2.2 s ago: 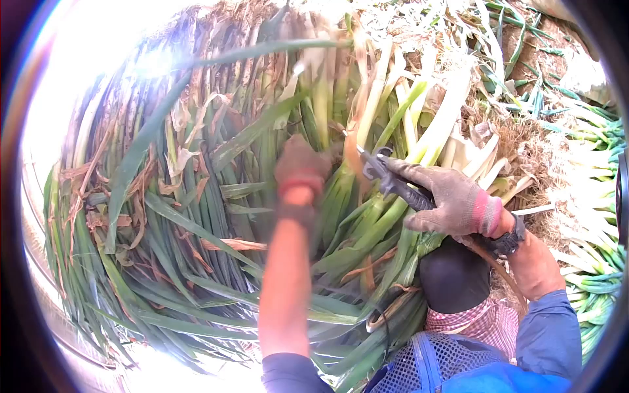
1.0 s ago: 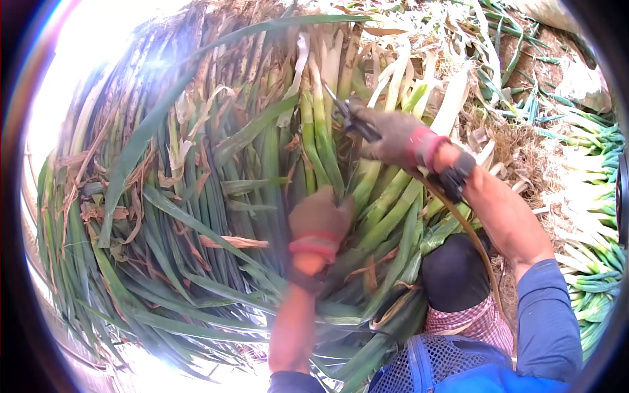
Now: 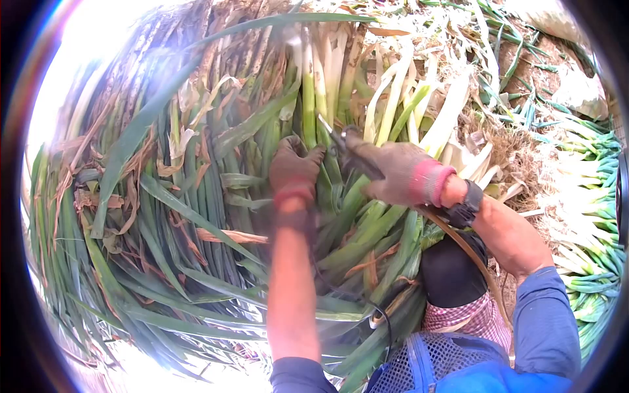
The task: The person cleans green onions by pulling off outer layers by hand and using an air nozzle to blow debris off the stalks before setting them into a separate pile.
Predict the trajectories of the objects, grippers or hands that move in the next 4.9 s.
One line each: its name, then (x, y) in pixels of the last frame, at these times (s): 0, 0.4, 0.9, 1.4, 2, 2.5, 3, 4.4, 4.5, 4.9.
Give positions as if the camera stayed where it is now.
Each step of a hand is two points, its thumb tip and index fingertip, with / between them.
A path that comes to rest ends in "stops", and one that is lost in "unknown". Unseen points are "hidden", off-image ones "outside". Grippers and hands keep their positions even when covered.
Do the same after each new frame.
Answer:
black air nozzle with hose: (352, 154) (332, 88) (340, 80) (367, 143) (439, 161) (440, 154) (423, 149) (388, 184) (393, 172) (370, 175)
pair of green onions: (316, 116) (315, 105) (317, 100) (317, 93) (357, 116) (376, 124) (400, 157) (380, 120) stops
thick green onion: hidden hidden hidden hidden hidden hidden hidden (285, 115) (290, 122) (321, 110)
left hand: (320, 143)/(294, 138) (324, 128)/(301, 124) (333, 130)/(305, 127) (330, 136)/(304, 124) (359, 166)/(321, 143) (369, 167)/(341, 148) (394, 194)/(374, 172) (276, 172)/(257, 159) (280, 180)/(263, 168) (313, 213)/(290, 193)
right hand: (372, 189)/(357, 142) (346, 111)/(335, 88) (348, 103)/(343, 82) (383, 174)/(370, 126) (445, 207)/(441, 144) (441, 200)/(436, 146) (431, 188)/(422, 131) (410, 219)/(390, 158) (412, 214)/(393, 154) (388, 204)/(370, 149)

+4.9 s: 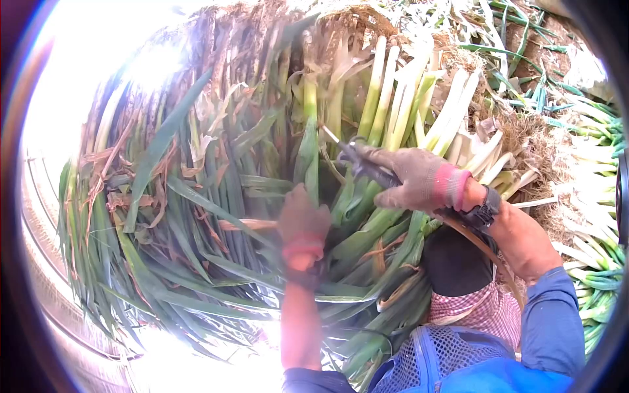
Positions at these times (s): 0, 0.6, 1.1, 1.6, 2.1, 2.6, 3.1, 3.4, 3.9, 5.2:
black air nozzle with hose: (366, 166) (325, 67) (376, 153) (397, 148) (402, 136) (361, 145) (344, 126) (345, 104) (352, 84) (370, 113)
thick green onion: (311, 113) (306, 95) (317, 115) (333, 133) (367, 166) (352, 139) stops
left hand: (322, 204)/(301, 185) (318, 130)/(299, 123) (327, 154)/(317, 148) (342, 182)/(331, 173) (363, 232)/(354, 209) (334, 138)/(322, 139) (356, 135)/(358, 134) (328, 121)/(329, 121) (319, 99)/(310, 87) (323, 102)/(311, 101)
right hand: (382, 193)/(365, 143) (332, 91)/(333, 72) (392, 183)/(374, 137) (407, 185)/(395, 130) (410, 169)/(400, 119) (370, 165)/(365, 121) (356, 143)/(348, 114) (357, 123)/(355, 98) (362, 101)/(356, 82) (378, 137)/(375, 106)

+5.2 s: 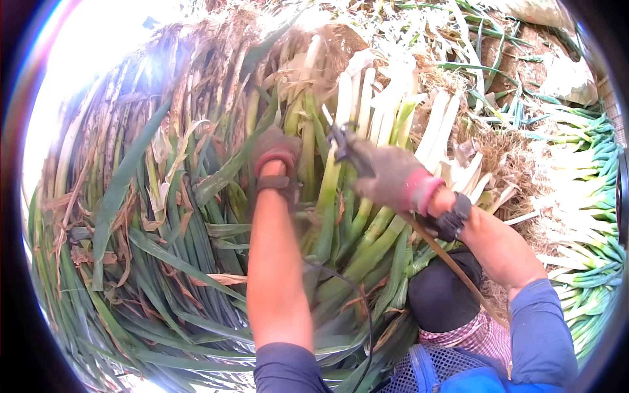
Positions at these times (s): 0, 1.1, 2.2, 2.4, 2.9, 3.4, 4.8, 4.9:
black air nozzle with hose: (348, 151) (395, 233) (370, 200) (372, 201) (378, 190) (384, 190) (345, 129) (346, 121)
green onion: (308, 142) (351, 167) (344, 172) stops
slender pale green onion: hidden hidden (302, 139) (299, 139) (306, 139) (299, 132) (319, 130) (322, 131)
left hand: (293, 136)/(280, 133) (369, 218)/(349, 202) (297, 171)/(286, 171) (286, 159)/(284, 167) (291, 100)/(278, 101) (303, 146)/(293, 151) (324, 168)/(307, 164) (327, 168)/(311, 164)
right hand: (357, 180)/(353, 142) (417, 265)/(397, 198) (377, 233)/(371, 176) (383, 235)/(371, 176) (386, 225)/(383, 161) (394, 228)/(386, 166) (356, 157)/(357, 125) (354, 153)/(356, 120)

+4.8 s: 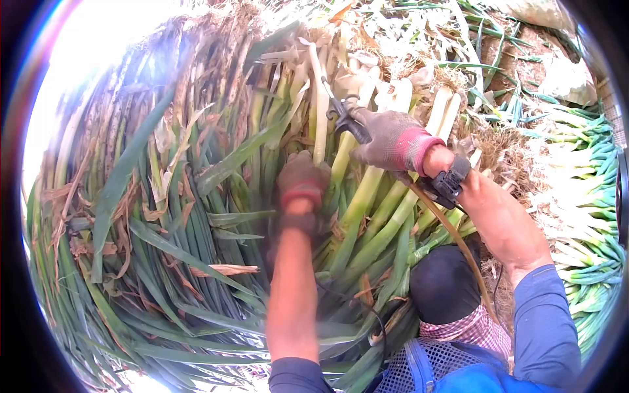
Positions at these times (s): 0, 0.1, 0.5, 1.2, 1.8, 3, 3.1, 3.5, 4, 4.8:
black air nozzle with hose: (348, 121) (349, 113) (382, 170) (481, 163) hidden hidden hidden hidden hidden hidden
slender pale green onion: (321, 123) (324, 124) (338, 136) (332, 140) (334, 147) (331, 105) (330, 103) (336, 106) (336, 112) (310, 125)
bunch of peeled green onions: (388, 196) (388, 196) (388, 196) (388, 196) (408, 194) (381, 164) (374, 164) (363, 172) (361, 171) (339, 162)
left hand: (325, 161)/(309, 157) (328, 161)/(313, 157) (340, 169)/(331, 159) (335, 177)/(320, 162) (381, 206)/(364, 182) (336, 122)/(323, 113) (340, 123)/(333, 116) (344, 125)/(344, 118) (345, 140)/(339, 124) (314, 159)/(310, 138)
right hand: (358, 148)/(359, 118) (356, 145)/(359, 113) (393, 201)/(387, 159) (470, 191)/(487, 141) (456, 179)/(461, 166) (387, 107)/(373, 114) (374, 105)/(365, 118) (358, 108)/(366, 126) (352, 109)/(358, 125) (335, 93)/(327, 96)

